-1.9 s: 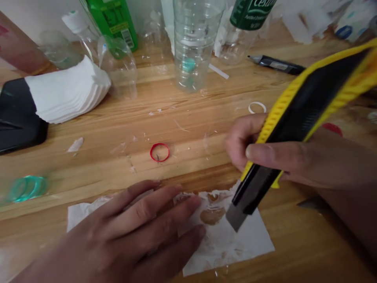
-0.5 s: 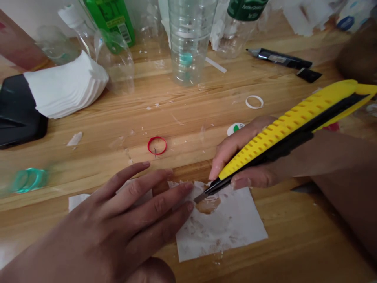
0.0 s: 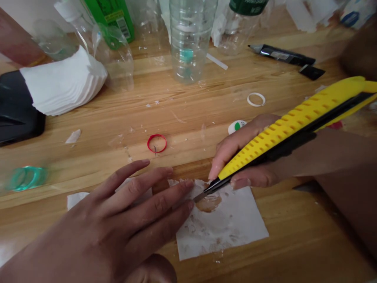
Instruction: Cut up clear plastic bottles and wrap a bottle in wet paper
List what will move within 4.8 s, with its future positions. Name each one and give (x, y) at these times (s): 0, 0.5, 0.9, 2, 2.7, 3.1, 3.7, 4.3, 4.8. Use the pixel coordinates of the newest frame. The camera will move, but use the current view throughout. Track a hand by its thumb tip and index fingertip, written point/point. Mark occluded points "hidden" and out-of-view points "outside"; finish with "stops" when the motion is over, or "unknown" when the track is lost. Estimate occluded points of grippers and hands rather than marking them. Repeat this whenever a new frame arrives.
yellow and black utility knife: (286, 132) (286, 131) (286, 131) (295, 121) hidden (368, 86) hidden outside (361, 79)
left hand: (171, 274)/(191, 211) (170, 272)/(191, 208) (169, 270)/(193, 208) (170, 217)/(184, 185) (185, 199)/(185, 195) (173, 198)/(178, 178) (200, 204)/(195, 166) (187, 229)/(172, 184) (181, 235)/(177, 182)
right hand: (233, 190)/(213, 180) (231, 189)/(210, 178) (229, 189)/(210, 180) (232, 174)/(218, 173) unknown

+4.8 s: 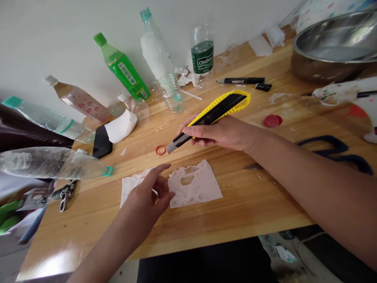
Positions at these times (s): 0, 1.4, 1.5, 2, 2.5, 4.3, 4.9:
yellow and black utility knife: (213, 114) (209, 234) (193, 236) (162, 219) (173, 214) (195, 219) (204, 220)
left hand: (170, 191)/(170, 168) (157, 198)/(168, 195) (155, 198)/(168, 195) (149, 194)/(162, 192) (156, 199)/(169, 192) (155, 197)/(168, 196) (167, 198)/(169, 187)
right hand: (184, 130)/(181, 134) (197, 227)/(186, 222) (191, 222)/(181, 219) (164, 203)/(163, 201) (176, 203)/(174, 195) (192, 200)/(196, 196) (201, 206)/(203, 195)

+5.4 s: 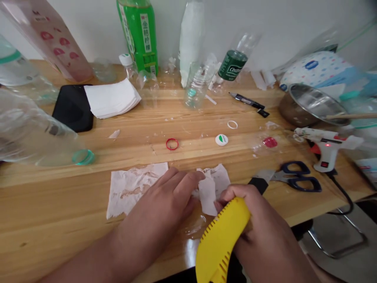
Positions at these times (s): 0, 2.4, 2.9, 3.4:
yellow and black utility knife: (229, 228) hidden hidden (347, 146)
left hand: (188, 197)/(203, 182) outside outside (194, 187)/(214, 178)

